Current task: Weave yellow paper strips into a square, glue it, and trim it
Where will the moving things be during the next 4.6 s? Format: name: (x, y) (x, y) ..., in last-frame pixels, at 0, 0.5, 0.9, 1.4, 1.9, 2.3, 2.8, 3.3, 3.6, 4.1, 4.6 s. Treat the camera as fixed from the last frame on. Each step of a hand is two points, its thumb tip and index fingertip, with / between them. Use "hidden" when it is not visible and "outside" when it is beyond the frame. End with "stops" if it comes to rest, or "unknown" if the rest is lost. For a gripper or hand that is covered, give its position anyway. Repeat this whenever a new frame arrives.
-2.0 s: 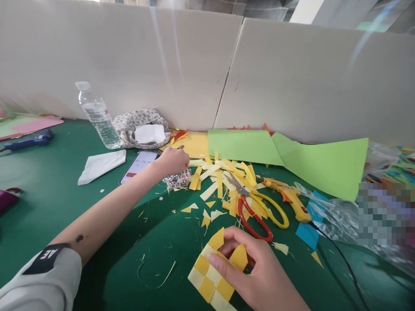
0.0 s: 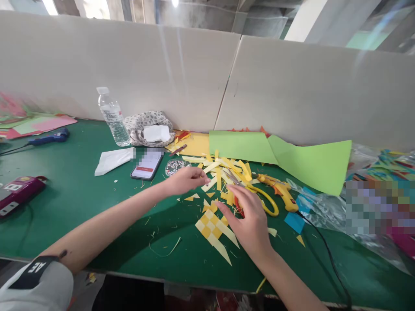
small googly eye sticker: hidden (217, 196) (220, 202) (221, 200) (222, 204) stops
left hand: (213, 180)/(206, 185) (221, 193)/(216, 203) (221, 199)/(222, 205) (222, 203)/(222, 204) (221, 206)/(222, 206) (221, 207)/(222, 208) stops
right hand: (220, 203)/(226, 186) (222, 207)/(216, 199) (226, 207)/(220, 201) (228, 203)/(218, 199) (222, 210)/(225, 204) stops

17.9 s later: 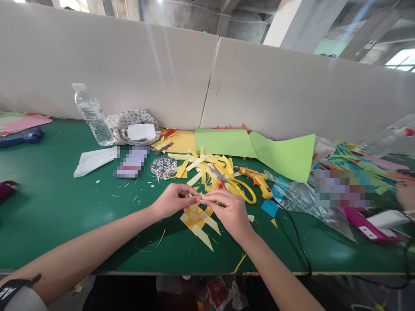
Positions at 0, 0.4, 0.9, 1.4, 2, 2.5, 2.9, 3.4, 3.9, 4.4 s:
left hand: (202, 200)/(200, 201) (202, 201)/(200, 202) (203, 199)/(202, 201) (202, 191)/(203, 199) (203, 195)/(205, 199) stops
right hand: (203, 200)/(200, 201) (202, 201)/(203, 202) (202, 199)/(203, 200) (205, 194)/(206, 190) (201, 198)/(201, 194) (203, 199)/(204, 196) (202, 201)/(204, 197) (201, 202)/(204, 199) (202, 202)/(205, 199) (202, 201)/(201, 200)

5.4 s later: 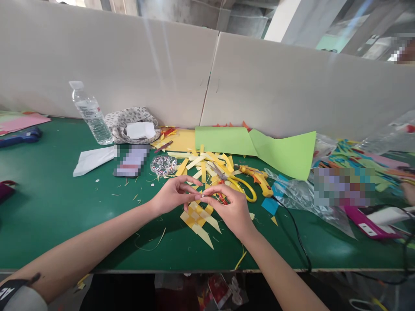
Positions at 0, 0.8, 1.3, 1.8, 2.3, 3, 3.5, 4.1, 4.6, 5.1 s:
small googly eye sticker: (202, 196) (202, 199) (200, 200) (200, 200) (207, 187) (202, 196) stops
left hand: (202, 196)/(201, 186) (202, 200)/(196, 190) (201, 201)/(195, 193) (199, 200)/(183, 191) (202, 188)/(199, 188) (202, 196)/(203, 198) (204, 196)/(204, 198) (202, 194)/(192, 186) (202, 198)/(192, 192) (202, 201)/(187, 194)
right hand: (203, 196)/(205, 195) (202, 198)/(204, 197) (202, 201)/(201, 203) (202, 201)/(202, 203) (208, 192)/(207, 188) (202, 197)/(201, 194) (202, 198)/(201, 195) (204, 197)/(200, 197) stops

